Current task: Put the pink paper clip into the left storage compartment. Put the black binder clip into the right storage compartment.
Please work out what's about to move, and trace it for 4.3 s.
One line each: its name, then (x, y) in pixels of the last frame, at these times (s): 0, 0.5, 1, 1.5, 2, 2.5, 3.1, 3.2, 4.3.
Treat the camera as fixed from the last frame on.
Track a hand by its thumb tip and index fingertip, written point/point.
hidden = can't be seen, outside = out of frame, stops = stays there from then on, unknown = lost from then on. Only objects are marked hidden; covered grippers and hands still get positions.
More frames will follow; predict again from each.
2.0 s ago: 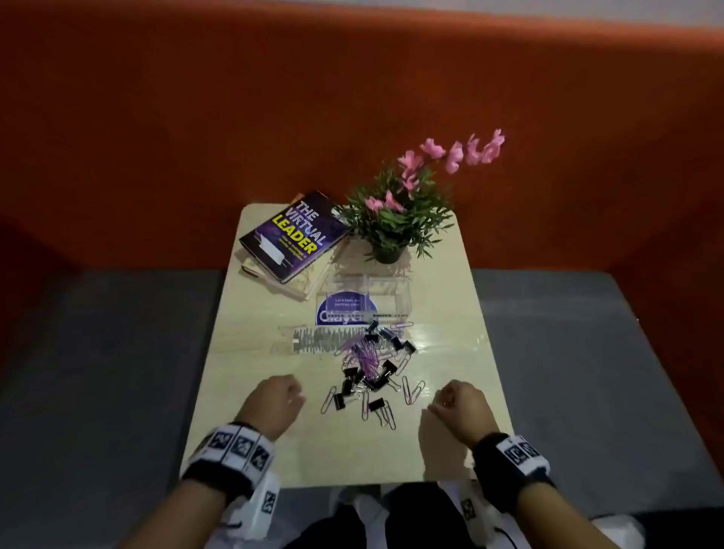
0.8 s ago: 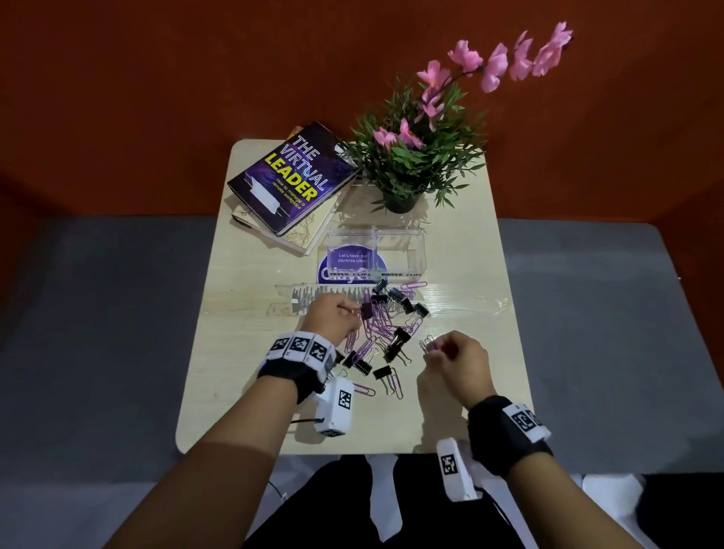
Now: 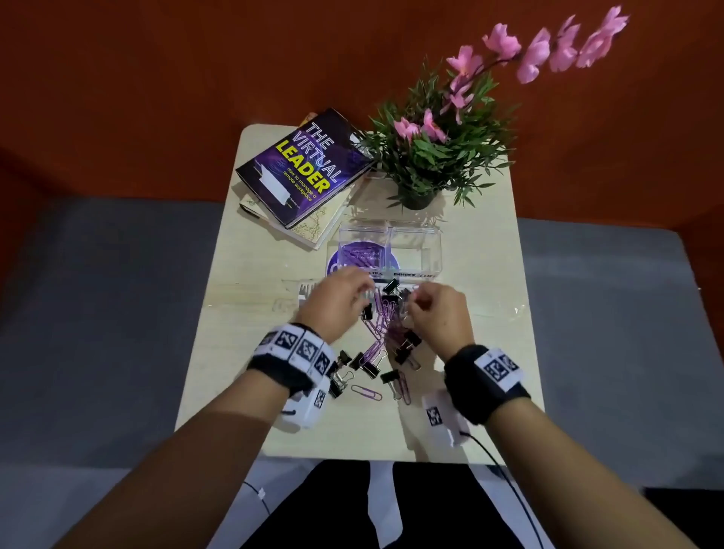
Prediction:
left hand: (367, 296)/(374, 285) (373, 333)/(373, 324) (352, 295)/(363, 285) (386, 318)/(374, 323) (370, 266)/(362, 267) (369, 301)/(386, 291) (371, 302)/(378, 305) (355, 299)/(364, 297) (362, 308)/(370, 297)
right hand: (409, 304)/(407, 307) (390, 314)/(395, 317) (442, 311)/(436, 298) (434, 344)/(422, 338) (428, 293)/(428, 296) (433, 283)/(419, 282) (429, 312)/(424, 303) (426, 304)/(423, 302) (478, 310)/(471, 296)

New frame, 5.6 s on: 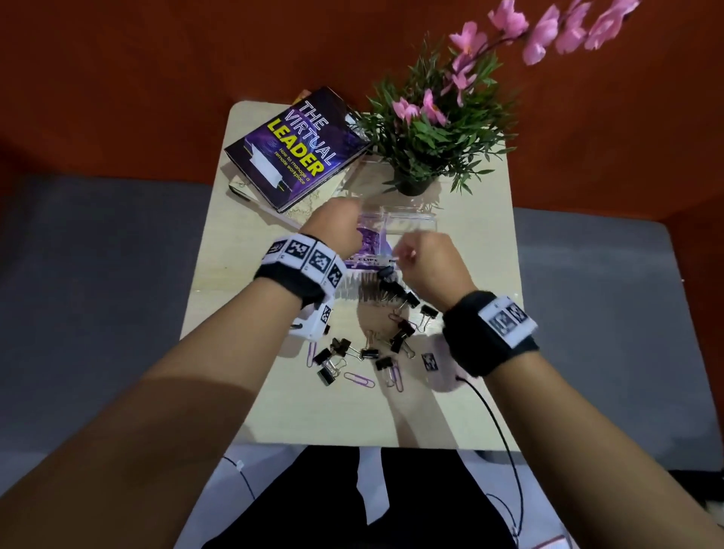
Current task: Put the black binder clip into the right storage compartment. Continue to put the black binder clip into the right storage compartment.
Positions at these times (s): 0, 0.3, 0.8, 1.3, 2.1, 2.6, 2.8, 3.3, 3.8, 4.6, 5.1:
bunch of black binder clips: hidden hidden hidden (396, 290) (396, 290) (396, 290) (398, 291) (410, 314) (427, 228) (409, 243) (409, 243)
bunch of black binder clips: (331, 358) (331, 358) (331, 358) (331, 358) (331, 358) (331, 358) (346, 341) (358, 319) (408, 222) hidden hidden
left hand: (351, 232)/(354, 226) (322, 298)/(323, 300) (312, 329)/(309, 336) (359, 380)/(357, 367) (355, 229)/(363, 221) (339, 404)/(359, 325) (350, 375)/(361, 334) (357, 325)/(362, 319) (403, 239)/(403, 238) (358, 366)/(385, 317) (366, 339)/(373, 320)
right hand: (410, 261)/(394, 263) (404, 318)/(408, 326) (402, 311)/(406, 307) (399, 387)/(403, 385) (379, 233)/(378, 234) (403, 380)/(417, 290) (382, 355)/(393, 292) (401, 322)/(397, 319) (411, 233)/(412, 224) (398, 330)/(396, 332) (401, 332)/(409, 344)

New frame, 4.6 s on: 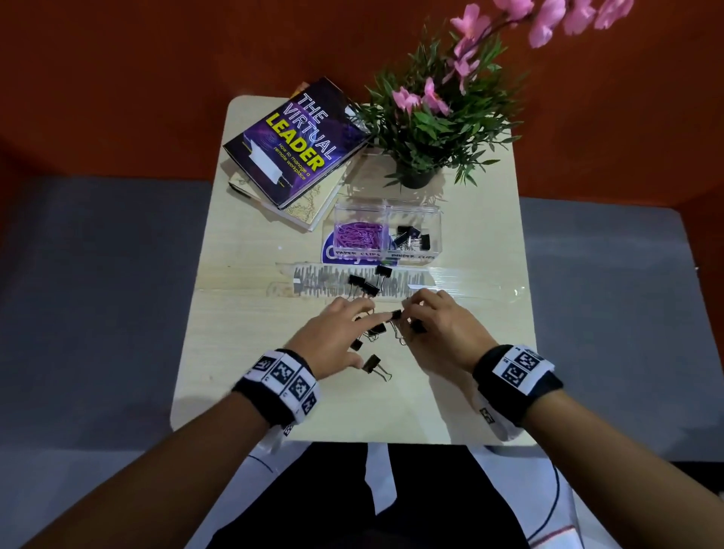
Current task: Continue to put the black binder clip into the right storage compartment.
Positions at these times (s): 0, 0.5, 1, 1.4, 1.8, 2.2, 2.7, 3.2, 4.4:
left hand: (362, 363)/(389, 313) (371, 335)/(377, 316) (362, 314)/(365, 317) (427, 212)/(426, 205) (363, 292)/(372, 270) (379, 294)/(376, 282) (336, 299)/(356, 300) (374, 378)/(375, 358) (348, 248)/(356, 220)
right hand: (402, 326)/(401, 328) (405, 329)/(414, 340) (415, 329)/(428, 341) (437, 267)/(432, 265) (421, 325)/(412, 314) (419, 350)/(416, 356) (400, 300)/(398, 306) (391, 270)/(403, 265) (412, 231)/(401, 214)

